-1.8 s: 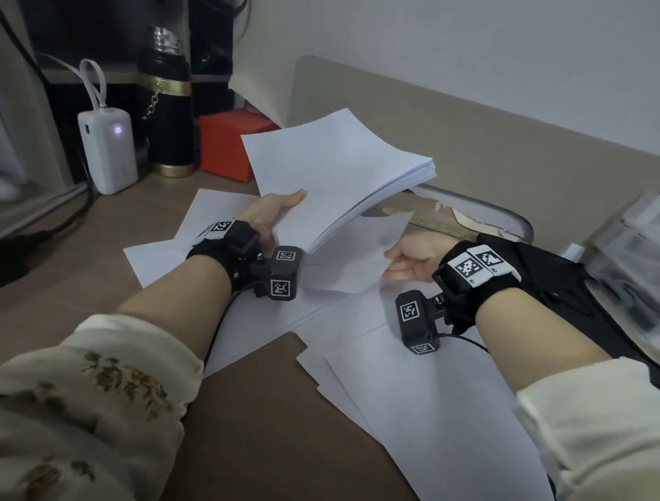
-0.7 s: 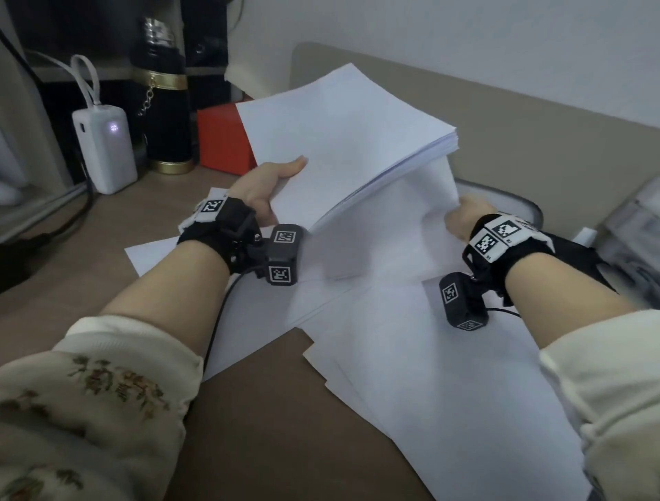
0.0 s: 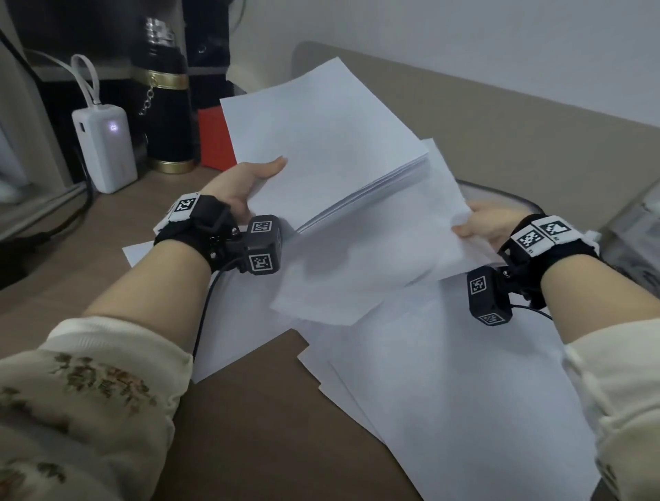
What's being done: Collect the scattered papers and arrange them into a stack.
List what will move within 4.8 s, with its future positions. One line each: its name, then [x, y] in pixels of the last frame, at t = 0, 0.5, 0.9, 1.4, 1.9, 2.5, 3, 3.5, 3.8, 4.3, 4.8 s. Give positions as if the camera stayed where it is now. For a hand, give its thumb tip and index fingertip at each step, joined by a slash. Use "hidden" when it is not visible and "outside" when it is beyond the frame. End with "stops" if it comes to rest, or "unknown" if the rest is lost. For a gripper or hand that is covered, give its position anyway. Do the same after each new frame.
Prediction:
thick stack of white paper: [322, 143] [338, 193] [332, 199] [311, 170] [309, 158] [334, 224] [328, 237] [346, 199] [356, 148] [382, 120] [389, 135]
bunch of white paper sheets: [382, 248] [360, 296] [358, 292] [359, 263] [389, 228] [458, 145] [352, 227] hidden hidden hidden hidden
left hand: [298, 164]/[289, 180] [312, 199]/[313, 206] [308, 199]/[308, 207] [299, 192]/[298, 195] [295, 177]/[298, 184] [315, 218]/[301, 227] [307, 205]/[309, 223] [310, 209]/[308, 200] [311, 169]/[315, 159] [318, 157]/[321, 141] [338, 122]/[310, 97]
right hand: [453, 234]/[448, 217] [434, 229]/[424, 229] [421, 242]/[413, 251] [411, 257]/[392, 262] [428, 247]/[426, 238] [473, 211]/[470, 200] [399, 240]/[384, 244] [397, 232]/[390, 243] [402, 198]/[395, 189] [426, 182]/[432, 163] [421, 178]/[444, 150]

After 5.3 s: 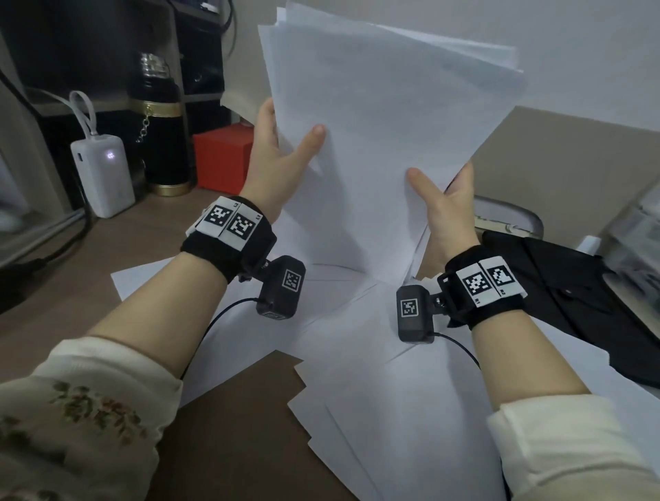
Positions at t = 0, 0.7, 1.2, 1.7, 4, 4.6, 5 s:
thick stack of white paper: [371, 145] [379, 144] [380, 141] [381, 147] [335, 164] [339, 156] [337, 156]
bunch of white paper sheets: [407, 408] [407, 408] [407, 408] [407, 408] [452, 428] [457, 439] [447, 443]
left hand: [320, 127]/[293, 102] [337, 65]/[313, 54] [322, 0]/[322, 5] outside [303, 185]/[298, 189] [305, 177]/[302, 183] [311, 173]/[304, 185]
right hand: [411, 173]/[435, 153] [425, 132]/[451, 111] [490, 21]/[464, 61] [499, 6]/[471, 52] [425, 343]/[401, 305] [414, 357]/[380, 313] [401, 371]/[367, 323]

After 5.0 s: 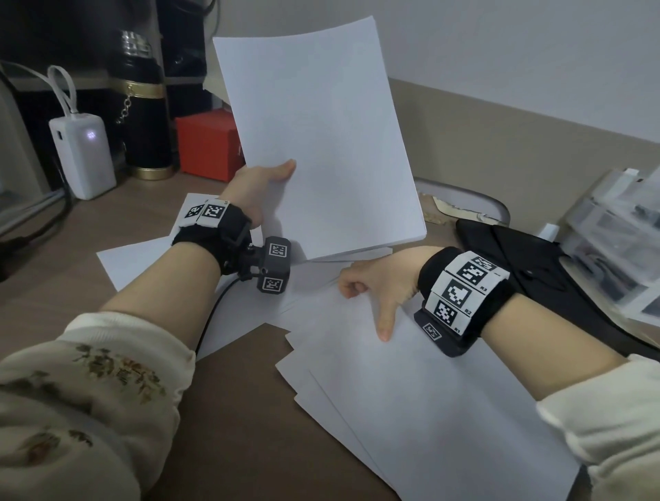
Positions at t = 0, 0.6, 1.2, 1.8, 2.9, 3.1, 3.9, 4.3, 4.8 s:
thick stack of white paper: [323, 143] [316, 130] [318, 113] [342, 225] [357, 199] [365, 144] [371, 143] [372, 142] [369, 156]
bunch of white paper sheets: [423, 393] [394, 367] [384, 241] [364, 304] [369, 299] hidden hidden hidden hidden
left hand: [298, 158]/[290, 170] [292, 153]/[289, 166] [285, 139]/[302, 149] [306, 225]/[298, 228] [305, 192]/[308, 185] [308, 148]/[302, 126] [313, 117]/[294, 94] [326, 76]/[303, 68] [324, 143]/[314, 145]
right hand: [382, 341]/[351, 300] [364, 291]/[378, 273] [429, 180]/[433, 184] [394, 244]/[388, 242] [402, 224]/[407, 196] [416, 193]/[427, 159] [409, 179]/[429, 154] [418, 137]/[445, 118] [399, 164]/[414, 151]

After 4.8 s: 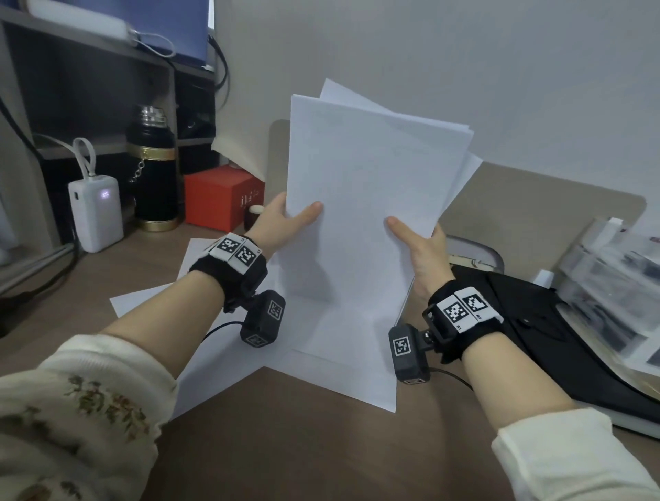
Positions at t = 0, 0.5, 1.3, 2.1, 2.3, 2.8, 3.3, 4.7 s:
thick stack of white paper: [361, 212] [371, 192] [365, 207] [375, 228] [407, 228] [412, 243] stops
bunch of white paper sheets: [222, 346] [222, 346] [222, 346] [222, 346] [222, 346] [253, 324] [254, 328] [249, 341]
left hand: [318, 200]/[309, 201] [319, 202]/[317, 206] [326, 245]/[322, 235] [332, 227]/[325, 231] [290, 224]/[291, 230] [277, 296]/[248, 264] [288, 297]/[292, 262] [296, 312]/[281, 308]
right hand: [388, 220]/[403, 207] [403, 206]/[417, 211] [379, 245]/[382, 234] [402, 254]/[400, 242] [421, 258]/[423, 249] [425, 267]/[426, 261] stops

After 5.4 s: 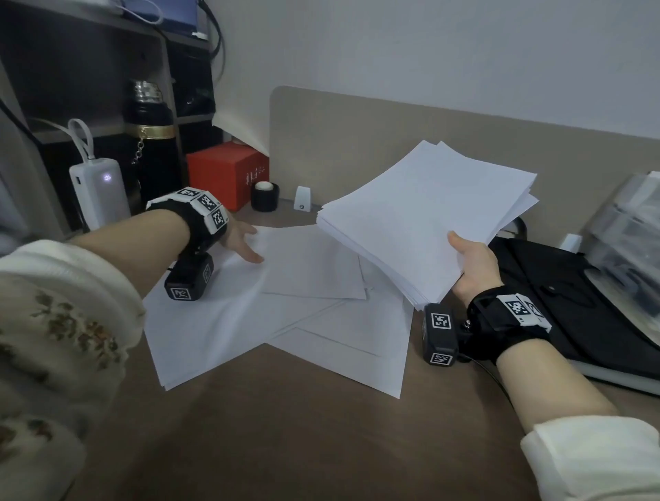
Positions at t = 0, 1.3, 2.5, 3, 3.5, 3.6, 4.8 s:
thick stack of white paper: [426, 215] [420, 218] [420, 221] [437, 216] [407, 222] [406, 220] [390, 131]
bunch of white paper sheets: [247, 300] [260, 306] [262, 176] [331, 166] [359, 252] [361, 251] [386, 120]
left hand: [260, 257]/[245, 227] [264, 265]/[223, 247] [218, 178]/[215, 170] [278, 163]/[280, 170] [323, 201]/[328, 207] [330, 202]/[331, 213] [322, 154]/[306, 123]
right hand: [441, 236]/[442, 233] [435, 240]/[435, 236] [434, 241]/[437, 235] [424, 242]/[427, 239] [420, 235]/[414, 235] [417, 230]/[411, 233] [429, 207]/[441, 175]

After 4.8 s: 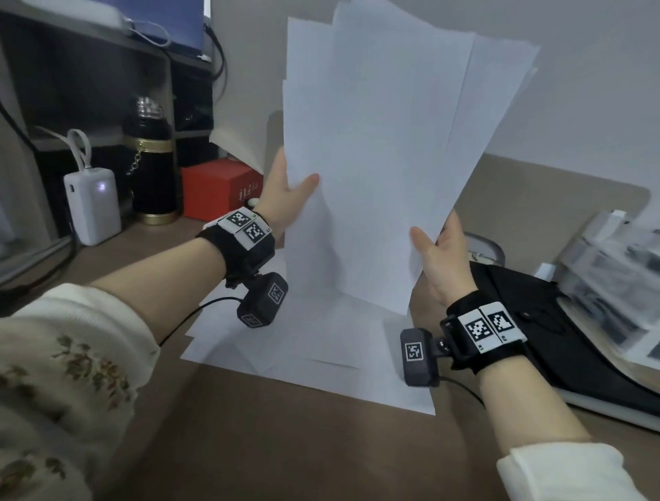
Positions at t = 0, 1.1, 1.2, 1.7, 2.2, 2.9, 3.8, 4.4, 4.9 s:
thick stack of white paper: [379, 160] [376, 194] [377, 195] [379, 195] [382, 181] [412, 202] [403, 214] [409, 235] [408, 278]
bunch of white paper sheets: [294, 325] [294, 325] [294, 325] [294, 325] [294, 325] [294, 325] [291, 309] [279, 177] [364, 203]
left hand: [315, 177]/[302, 147] [330, 193]/[310, 171] [334, 199]/[313, 178] [336, 221]/[336, 202] [332, 227]/[329, 222] [300, 226]/[285, 241] [265, 276]/[243, 262] [255, 170]/[251, 156] [323, 198]/[319, 188]
right hand: [414, 232]/[425, 203] [404, 232]/[427, 211] [402, 235]/[424, 212] [397, 250]/[398, 231] [400, 249]/[397, 237] [413, 249]/[413, 238] [410, 253]/[407, 247] [409, 269]/[415, 264] [389, 273]/[393, 271]

